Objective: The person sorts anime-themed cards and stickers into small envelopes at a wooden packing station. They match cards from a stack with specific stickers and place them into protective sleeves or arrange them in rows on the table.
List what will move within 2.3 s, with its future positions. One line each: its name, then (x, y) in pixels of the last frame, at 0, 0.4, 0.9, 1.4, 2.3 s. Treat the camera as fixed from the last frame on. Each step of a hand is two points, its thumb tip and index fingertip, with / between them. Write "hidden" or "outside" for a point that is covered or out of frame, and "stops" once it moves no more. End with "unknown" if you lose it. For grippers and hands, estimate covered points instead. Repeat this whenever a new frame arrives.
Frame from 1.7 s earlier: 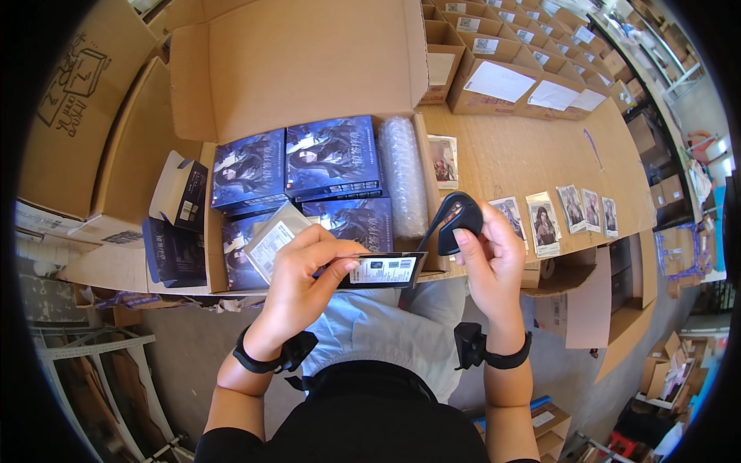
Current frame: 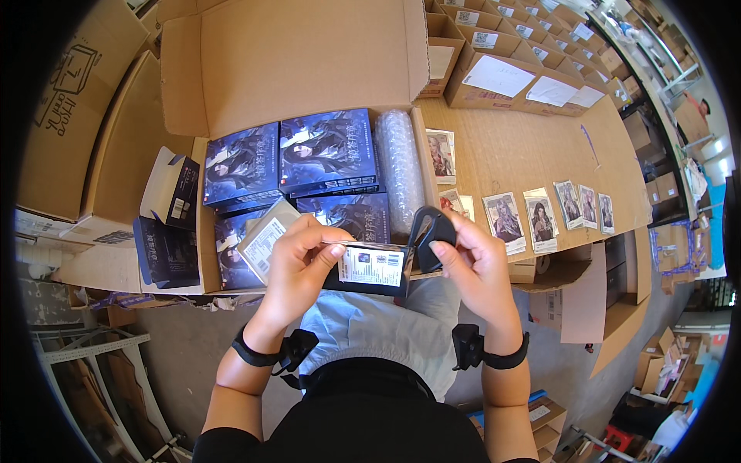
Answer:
foil card packet with white label: (368, 267) (355, 253) (307, 228) (336, 252) (431, 322)
black plastic letter opener: (431, 238) (408, 274) (398, 222) (385, 227) (363, 235)
left hand: (339, 245)/(350, 242) (317, 227)/(327, 224) (255, 225)/(263, 220) (296, 252)/(297, 243) (389, 333)/(456, 318)
right hand: (435, 246)/(432, 218) (414, 282)/(411, 250) (401, 237)/(406, 202) (399, 230)/(395, 214) (471, 308)/(473, 303)

